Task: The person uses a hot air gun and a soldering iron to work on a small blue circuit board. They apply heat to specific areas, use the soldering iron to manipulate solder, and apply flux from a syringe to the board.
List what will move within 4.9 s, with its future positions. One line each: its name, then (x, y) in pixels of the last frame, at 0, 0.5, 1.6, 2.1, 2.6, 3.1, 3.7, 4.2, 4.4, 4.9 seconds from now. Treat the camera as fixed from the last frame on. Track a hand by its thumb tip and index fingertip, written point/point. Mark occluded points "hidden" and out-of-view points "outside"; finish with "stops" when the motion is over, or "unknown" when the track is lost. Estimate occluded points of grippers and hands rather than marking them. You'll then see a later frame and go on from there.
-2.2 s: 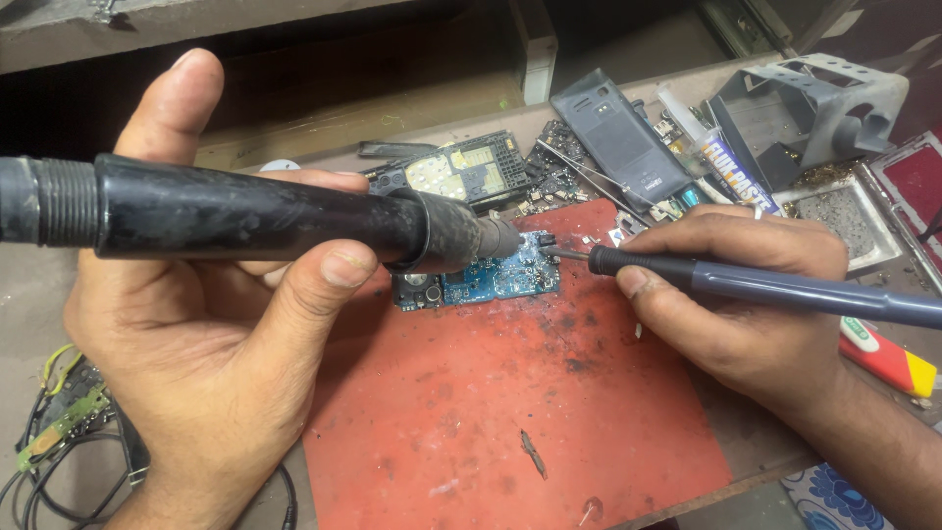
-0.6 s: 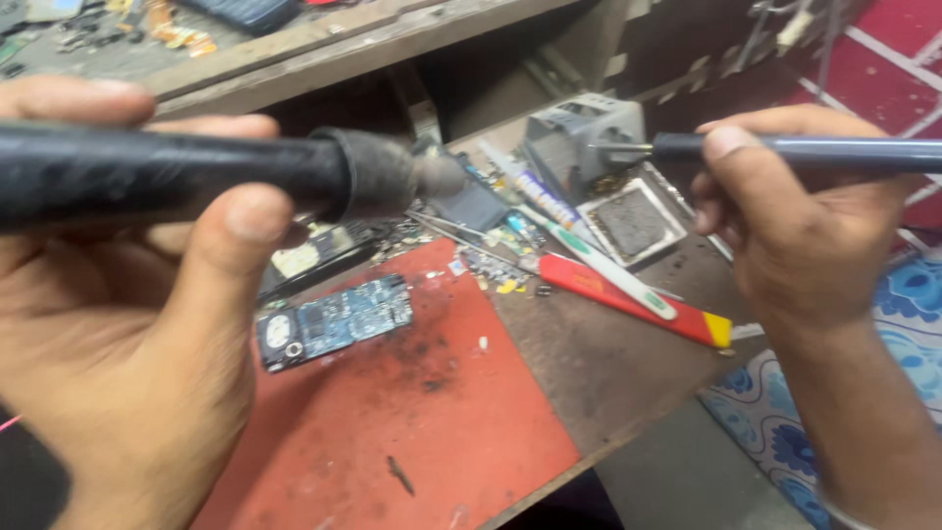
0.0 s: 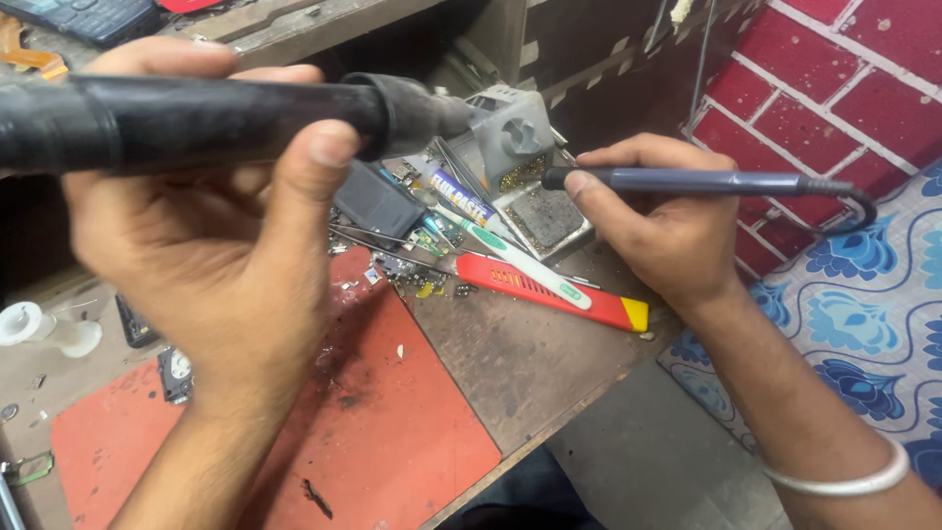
black hot air gun: (235, 122) (238, 140) (267, 150) (293, 163) (300, 164) (308, 169) (311, 168) (310, 169) (310, 173) (304, 168)
blue-grey soldering iron: (670, 181) (664, 194) (655, 187) (672, 203) (663, 200) (676, 199) (676, 202) (663, 198) (672, 192) (703, 186)
left hand: (333, 150)/(232, 100) (316, 186)/(210, 138) (349, 160)/(225, 101) (366, 171)/(249, 100) (372, 172)/(262, 98) (374, 180)/(265, 108) (374, 186)/(270, 118) (372, 193)/(272, 133) (374, 187)/(269, 123) (373, 175)/(261, 102)
right hand: (579, 175)/(583, 162) (575, 177)/(584, 165) (565, 177)/(567, 155) (576, 186)/(571, 176) (576, 180)/(577, 165) (583, 188)/(576, 172) (580, 182)/(572, 175) (581, 177)/(581, 165) (586, 182)/(575, 168) (608, 171)/(596, 180)

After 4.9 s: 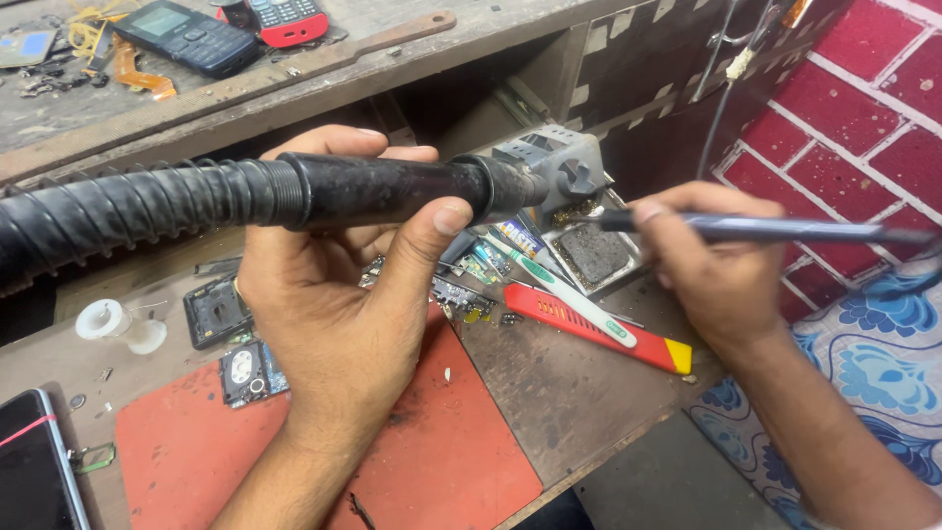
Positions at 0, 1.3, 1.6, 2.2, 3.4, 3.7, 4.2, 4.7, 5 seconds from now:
black hot air gun: (397, 190) (82, 340) (90, 345) (87, 351) (115, 362) (117, 361) stops
blue-grey soldering iron: (736, 228) (561, 287) (537, 276) (535, 284) (533, 299) stops
left hand: (453, 200)/(370, 134) (162, 339)/(42, 291) (167, 340)/(60, 306) (161, 340)/(51, 301) (196, 352)/(79, 310) (198, 353)/(85, 320) (201, 353)/(90, 317) stops
right hand: (646, 208)/(634, 215) (474, 305)/(466, 286) (462, 302)/(455, 288) (456, 296)/(453, 283) (450, 312)/(446, 295) stops

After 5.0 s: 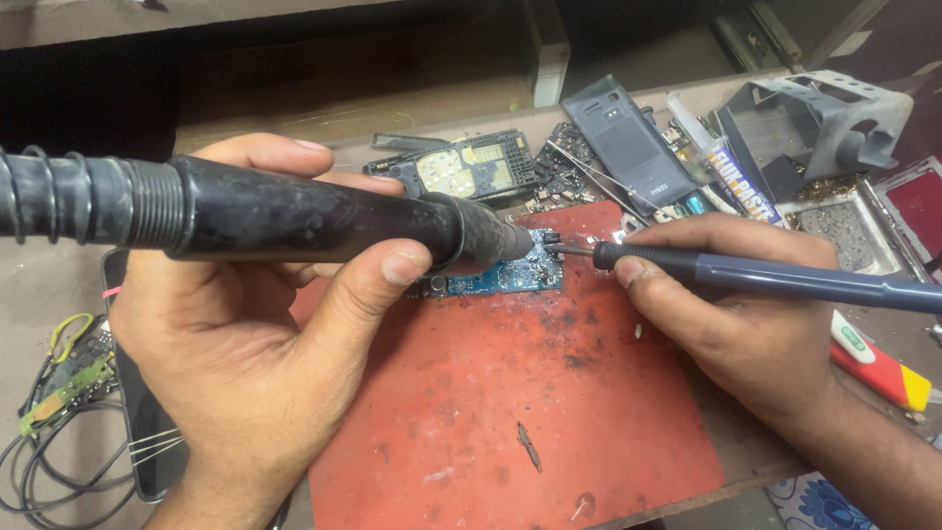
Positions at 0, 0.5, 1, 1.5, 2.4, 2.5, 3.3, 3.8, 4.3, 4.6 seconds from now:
black hot air gun: (334, 221) (327, 220) (324, 220) (305, 217) (290, 208) (291, 208) (292, 210) (292, 212) (276, 208) (274, 203)
blue-grey soldering iron: (757, 275) (758, 275) (760, 274) (782, 276) (757, 281) (754, 275) (755, 281) stops
left hand: (409, 236)/(311, 157) (404, 236)/(304, 156) (406, 233)/(302, 162) (394, 231)/(286, 159) (383, 215)/(284, 151) (383, 216)/(285, 152) (381, 218)/(282, 152) (385, 221)/(284, 150) (356, 213)/(257, 150) (354, 208)/(246, 130)
right hand: (633, 264)/(629, 248) (636, 262)/(631, 245) (639, 261)/(635, 239) (658, 258)/(659, 237) (631, 276)/(624, 248) (633, 274)/(625, 245) (630, 277)/(624, 249) stops

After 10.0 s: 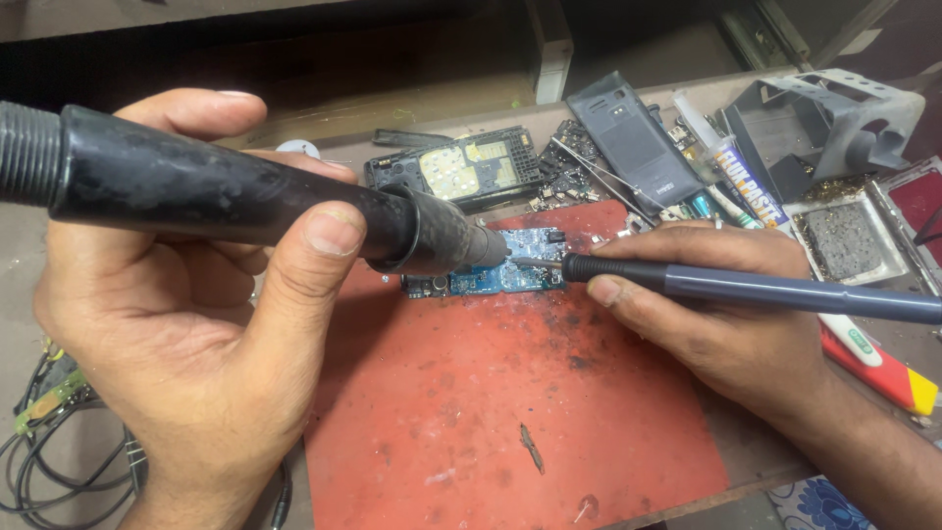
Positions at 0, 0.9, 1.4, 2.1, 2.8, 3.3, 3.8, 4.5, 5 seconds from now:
black hot air gun: (262, 199) (263, 201) (261, 200) (254, 198) (502, 151) (475, 187) (475, 190) (478, 186) (498, 188)
blue-grey soldering iron: (729, 286) (731, 285) (751, 276) (843, 237) outside outside outside outside outside
left hand: (346, 202)/(237, 128) (344, 204)/(242, 134) (347, 211)/(243, 131) (327, 222)/(219, 154) (591, 188)/(506, 105) (540, 225)/(464, 154) (541, 228)/(465, 160) (551, 223)/(470, 138) (569, 223)/(479, 139)
right hand: (606, 287)/(600, 252) (609, 284)/(600, 250) (631, 272)/(623, 242) (712, 215)/(723, 176) (930, 187)/(922, 181) (887, 180)/(876, 188) (921, 192)/(898, 188) (904, 195)/(878, 185) (939, 193)/(896, 192)

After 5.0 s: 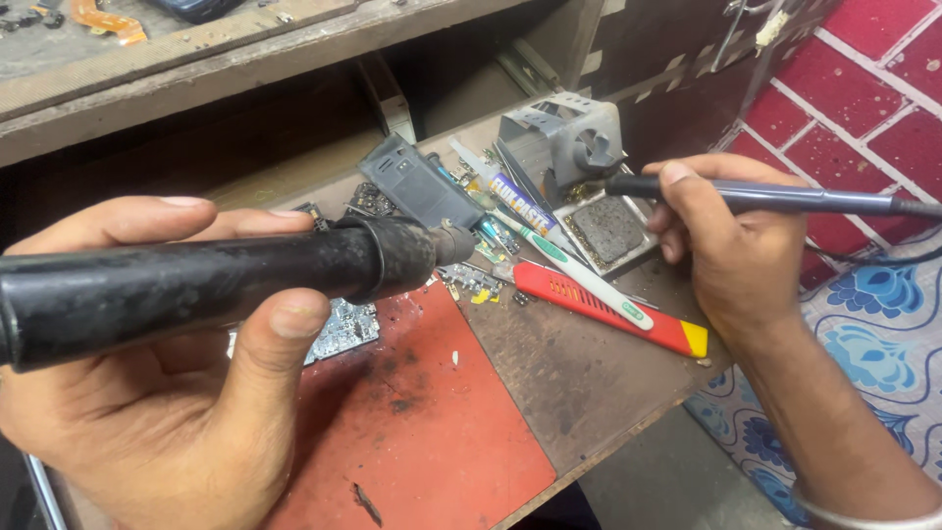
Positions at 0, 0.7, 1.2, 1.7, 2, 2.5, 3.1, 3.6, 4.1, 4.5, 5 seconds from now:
black hot air gun: (221, 280) (226, 274) (215, 271) (222, 240) (211, 247) (226, 249) (160, 258) (5, 253) outside outside outside
blue-grey soldering iron: (743, 194) (737, 189) (748, 214) (726, 215) (723, 211) (746, 199) (838, 184) (743, 132) (708, 155) (703, 162) (703, 162)
left hand: (312, 289)/(187, 242) (314, 278)/(194, 226) (302, 273)/(184, 219) (296, 248)/(188, 195) (296, 252)/(190, 201) (300, 255)/(196, 194) (251, 254)/(136, 217) (152, 265)/outside outside (18, 307)/outside (46, 309)/outside
right hand: (670, 170)/(647, 174) (674, 177)/(658, 178) (669, 185)/(645, 195) (654, 189)/(641, 190) (658, 182)/(641, 187) (681, 165)/(658, 174) (777, 150)/(753, 159) (651, 107)/(657, 132) (608, 152)/(635, 162) (585, 243)/(614, 265) (525, 206)/(512, 171)

